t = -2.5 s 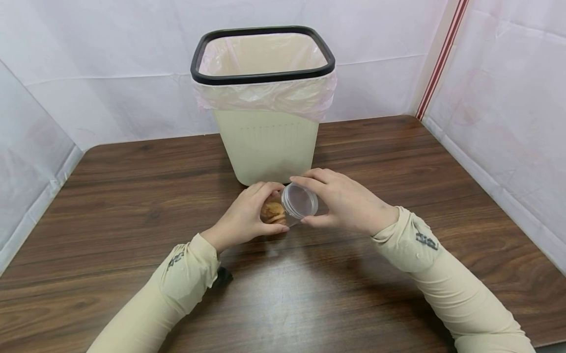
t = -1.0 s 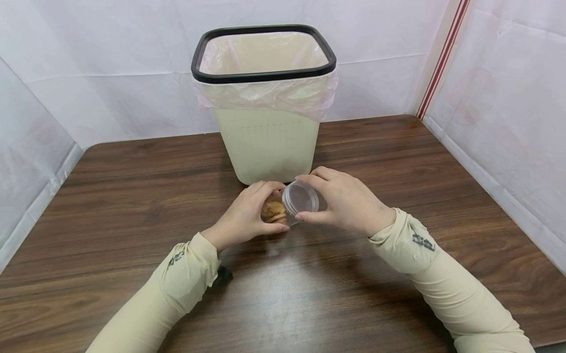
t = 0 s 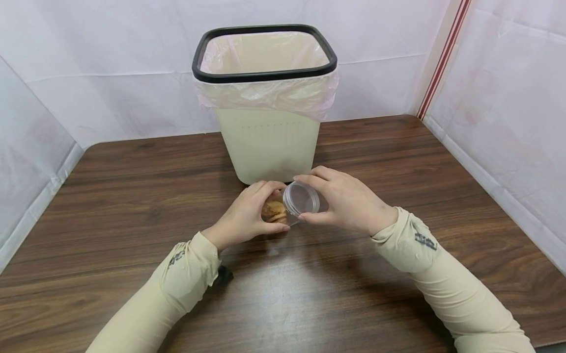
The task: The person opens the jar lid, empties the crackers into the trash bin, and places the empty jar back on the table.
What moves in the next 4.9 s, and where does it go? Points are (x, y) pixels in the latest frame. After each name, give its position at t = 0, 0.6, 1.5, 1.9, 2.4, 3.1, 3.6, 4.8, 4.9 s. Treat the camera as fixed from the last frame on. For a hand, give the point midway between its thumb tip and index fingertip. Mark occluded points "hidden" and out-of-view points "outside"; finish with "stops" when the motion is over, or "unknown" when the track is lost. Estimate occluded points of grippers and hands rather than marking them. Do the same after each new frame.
clear plastic jar with crackers: (283, 206) (283, 206) (283, 207) (282, 206) (281, 206) (280, 205) (277, 205) (270, 204) (269, 204)
round translucent jar lid: (302, 199) (302, 199) (303, 199) (305, 198) (310, 195) (317, 188) stops
right hand: (292, 197) (293, 197) (294, 197) (295, 195) (300, 192) (305, 185) stops

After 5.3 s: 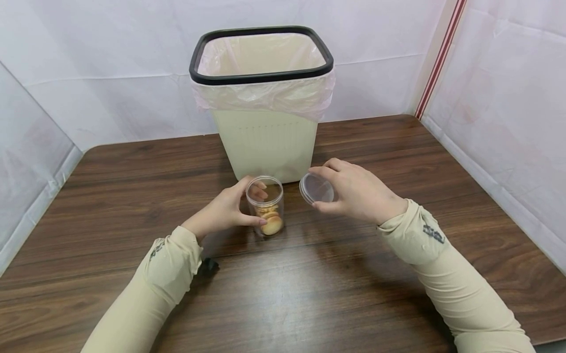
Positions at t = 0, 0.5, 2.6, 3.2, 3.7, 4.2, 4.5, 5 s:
round translucent jar lid: (317, 188) (317, 189) (330, 182) (334, 182) (339, 182) (345, 183) stops
right hand: (305, 187) (306, 187) (320, 181) (322, 180) (328, 181) (333, 181) stops

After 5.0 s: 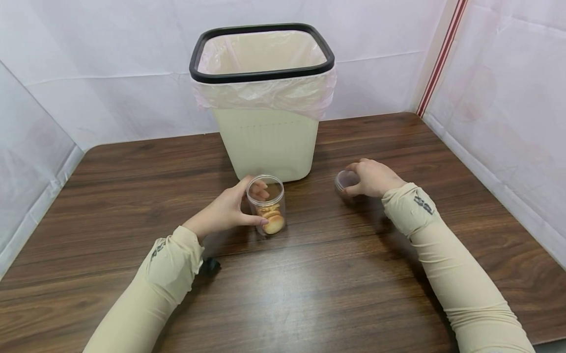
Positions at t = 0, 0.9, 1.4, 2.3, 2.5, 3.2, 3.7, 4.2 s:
right hand: (337, 180) (340, 182) (341, 182) (338, 177) (337, 175) (331, 167) stops

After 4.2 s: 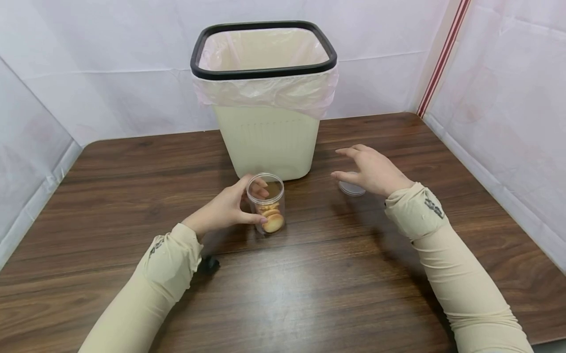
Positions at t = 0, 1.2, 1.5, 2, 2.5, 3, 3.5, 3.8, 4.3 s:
right hand: (328, 165) (323, 160) (324, 158) (324, 155) (326, 151) (327, 145) (327, 137) (328, 130) (332, 113)

